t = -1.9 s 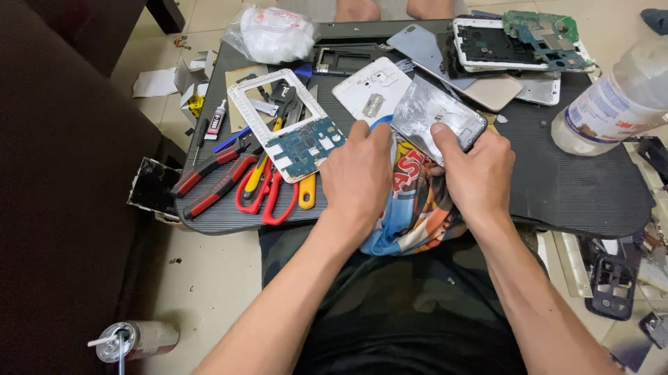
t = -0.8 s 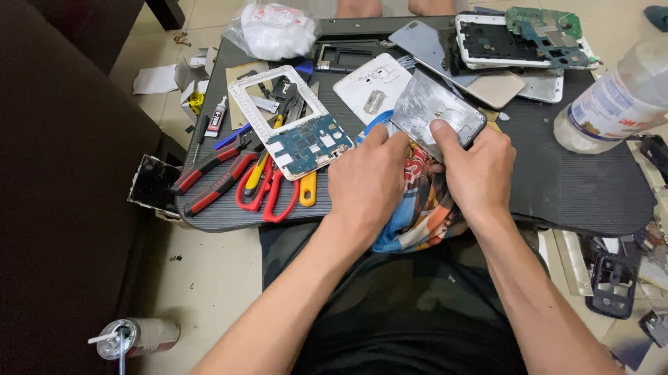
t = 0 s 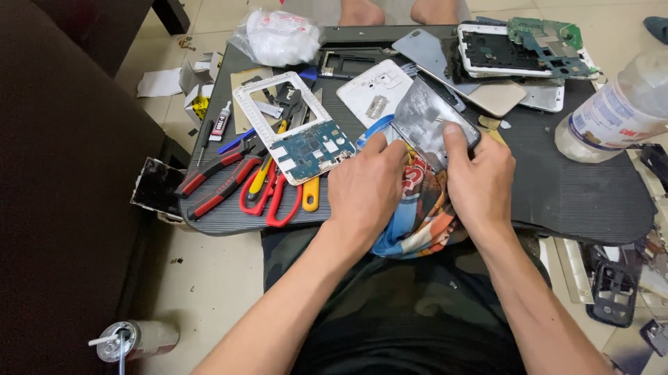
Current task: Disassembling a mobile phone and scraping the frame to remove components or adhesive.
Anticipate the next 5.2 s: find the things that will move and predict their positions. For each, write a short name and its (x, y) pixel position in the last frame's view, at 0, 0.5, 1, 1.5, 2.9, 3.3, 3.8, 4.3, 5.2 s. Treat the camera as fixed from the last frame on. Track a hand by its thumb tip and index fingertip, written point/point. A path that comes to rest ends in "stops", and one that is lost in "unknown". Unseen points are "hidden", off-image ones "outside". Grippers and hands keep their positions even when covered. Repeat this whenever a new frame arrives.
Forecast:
left hand: (400, 156)/(397, 160) (409, 163)/(406, 166) (413, 161)/(412, 159) (405, 167)/(406, 165) (408, 164)/(410, 166) (405, 168)/(410, 165) (412, 172)/(417, 166) (410, 168)/(413, 165) (415, 170)/(416, 167)
right hand: (451, 126)/(453, 170) (456, 120)/(449, 153) (448, 124)/(460, 132) (457, 126)/(464, 132) (459, 126)/(471, 127) (454, 124)/(470, 123) (455, 126)/(471, 124) (456, 123)/(469, 125) (460, 127)/(473, 128)

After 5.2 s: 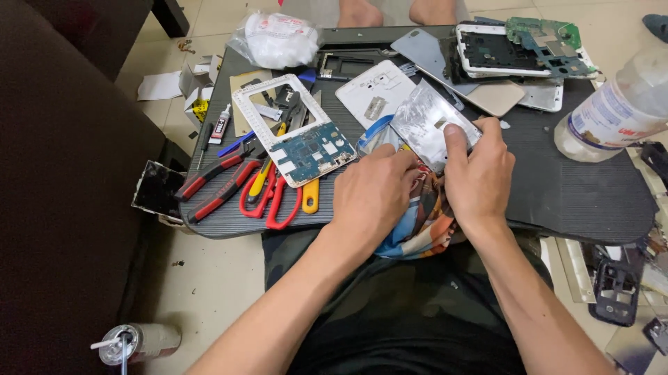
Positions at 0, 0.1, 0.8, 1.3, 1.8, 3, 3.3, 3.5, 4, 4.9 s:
scuffed silver phone frame: (434, 124) (435, 124) (433, 124) (435, 125) (434, 124) (432, 124) (434, 123) (435, 123) (434, 125) (456, 102)
left hand: (414, 171)/(414, 168) (414, 170)/(415, 168) (409, 172)/(410, 167) (419, 180)/(422, 174) (412, 176)/(415, 172) (414, 177)/(414, 175) (410, 170)/(410, 166) (410, 170)/(409, 166) (412, 173)/(413, 169) (393, 164)/(386, 169)
right hand: (457, 128)/(471, 130) (459, 126)/(472, 128) (459, 127)/(470, 130) (458, 128)/(471, 130) (460, 127)/(471, 129) (459, 126)/(470, 128) (458, 126)/(468, 128) (458, 124)/(471, 127) (457, 127)/(470, 129) (477, 111)/(491, 107)

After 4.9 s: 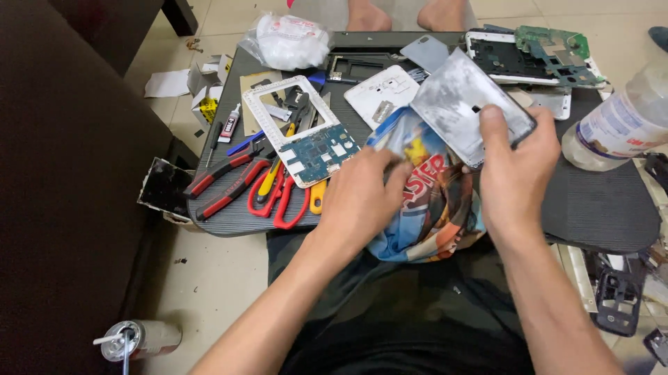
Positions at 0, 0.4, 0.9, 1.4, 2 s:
scuffed silver phone frame: (470, 106) (446, 118) (427, 121) stops
thin metal scraping tool: (395, 158) (371, 141) (405, 151) hidden hidden
left hand: (405, 166)/(397, 171) (383, 141)/(375, 145) (399, 159)/(389, 172) (403, 158)/(393, 170) (412, 169)/(393, 178)
right hand: (492, 116)/(506, 112) (455, 124)/(473, 120) (442, 131)/(460, 127) (441, 131)/(458, 128) (443, 133)/(457, 135)

